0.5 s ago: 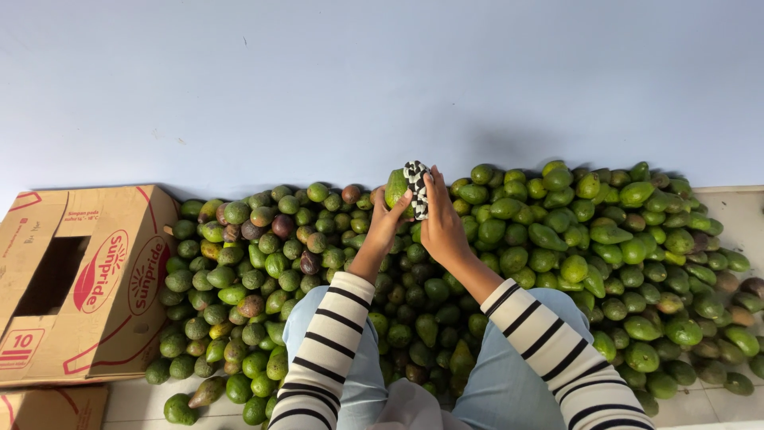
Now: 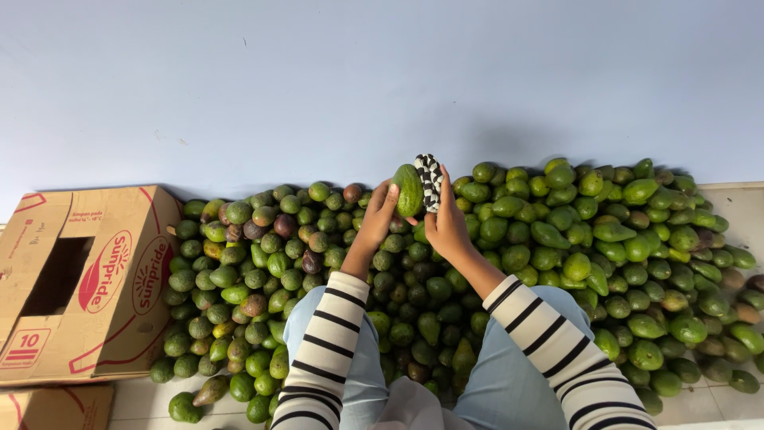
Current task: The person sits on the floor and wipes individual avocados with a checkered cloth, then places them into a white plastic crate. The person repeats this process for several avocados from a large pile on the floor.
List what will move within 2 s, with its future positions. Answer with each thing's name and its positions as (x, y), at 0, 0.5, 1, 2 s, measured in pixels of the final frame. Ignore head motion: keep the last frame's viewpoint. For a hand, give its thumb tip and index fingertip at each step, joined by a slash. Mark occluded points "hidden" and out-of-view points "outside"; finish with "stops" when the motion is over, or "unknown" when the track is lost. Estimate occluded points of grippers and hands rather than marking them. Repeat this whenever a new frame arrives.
left hand: (397, 182)/(402, 174) (406, 185)/(407, 185) (409, 187)/(414, 181) (416, 195)/(404, 173)

